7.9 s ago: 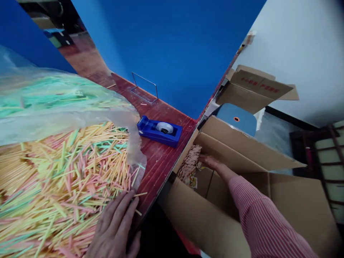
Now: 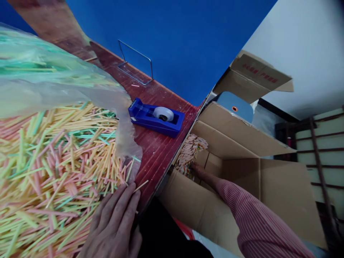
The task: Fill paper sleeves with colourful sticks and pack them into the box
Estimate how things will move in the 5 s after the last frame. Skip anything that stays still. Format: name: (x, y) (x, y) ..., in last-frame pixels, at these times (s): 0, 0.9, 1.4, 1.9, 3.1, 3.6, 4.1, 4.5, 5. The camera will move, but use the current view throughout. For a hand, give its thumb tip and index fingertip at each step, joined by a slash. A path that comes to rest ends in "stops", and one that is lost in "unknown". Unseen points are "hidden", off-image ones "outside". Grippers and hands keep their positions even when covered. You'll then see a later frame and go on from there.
bundle of filled paper sleeves: (200, 143) (200, 143) (199, 143) (197, 143) (194, 147) (200, 152) (196, 149) (193, 146) (196, 150)
right hand: (188, 169)/(187, 167) (198, 156)/(199, 153) (201, 147)/(203, 141) (198, 145)/(199, 142) (197, 147)/(191, 145) (206, 152)/(207, 149) unknown

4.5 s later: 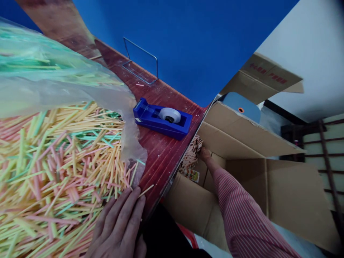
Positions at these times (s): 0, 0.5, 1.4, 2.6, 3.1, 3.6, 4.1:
left hand: (146, 230)/(146, 199) (144, 231)/(147, 197) (138, 233)/(148, 203) (138, 234)/(147, 200) (145, 249)/(147, 206) outside unknown

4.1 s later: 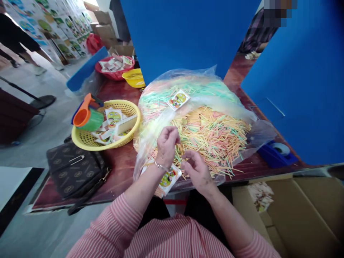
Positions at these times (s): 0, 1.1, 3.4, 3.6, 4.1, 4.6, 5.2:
printed paper sleeve: (168, 178) (166, 174) (186, 166) (187, 165) (192, 155) (191, 157) (191, 159)
bunch of colourful sticks: hidden hidden hidden (216, 117) (213, 126) (216, 132) (206, 138)
left hand: (175, 131)/(177, 131) (159, 164)/(163, 165) (186, 159)/(186, 165) (188, 159)/(188, 164) (191, 151)/(191, 156) stops
right hand: (187, 163)/(186, 157) (186, 166)/(181, 163) (221, 110)/(220, 108) (217, 114)/(213, 117) (221, 120)/(218, 119) (220, 129)/(217, 129) (207, 136)/(204, 135)

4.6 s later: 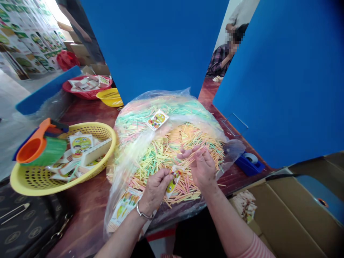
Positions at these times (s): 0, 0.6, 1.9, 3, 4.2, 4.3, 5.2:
printed paper sleeve: (173, 182) (175, 184) hidden (224, 177) stops
printed paper sleeve: hidden hidden (148, 206) (150, 202) (168, 189) (169, 188) (173, 188)
bunch of colourful sticks: (193, 155) (186, 161) hidden hidden hidden hidden hidden
bunch of colourful sticks: hidden hidden hidden (201, 133) (179, 162) (179, 162) hidden
left hand: (172, 176)/(172, 182) (172, 177)/(171, 182) (143, 208)/(143, 204) (144, 195)/(144, 195) (167, 181)/(168, 185) (167, 181)/(168, 185) (169, 184)/(171, 184)
right hand: (196, 151)/(194, 151) (186, 158)/(184, 158) (210, 150)/(204, 147) (197, 128)/(196, 129) (183, 155)/(180, 156) (181, 157)/(178, 158) (190, 154)/(189, 153)

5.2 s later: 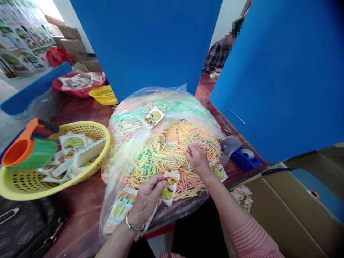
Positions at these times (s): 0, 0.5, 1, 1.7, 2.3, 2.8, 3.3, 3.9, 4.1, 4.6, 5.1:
printed paper sleeve: (170, 187) (168, 186) (171, 191) (223, 170) (218, 174) stops
printed paper sleeve: hidden hidden hidden (130, 205) (146, 199) (144, 203) (140, 200) (161, 193) (162, 192) (162, 186) (170, 181)
bunch of colourful sticks: hidden hidden hidden hidden hidden hidden (196, 134) (183, 156) (178, 161) (172, 167) hidden
left hand: (166, 182)/(168, 183) (164, 181)/(166, 181) (170, 184)/(171, 185) (166, 190)/(165, 183) (145, 200)/(141, 196) (139, 197)/(139, 193) (141, 193)/(140, 195) (162, 185)/(164, 190) (162, 185)/(164, 191) (161, 183)/(162, 184) (169, 181)/(168, 179)
right hand: (187, 151)/(186, 151) (193, 146)/(188, 148) (179, 172)/(173, 176) (221, 169)/(216, 165) (197, 135)/(191, 134) unknown

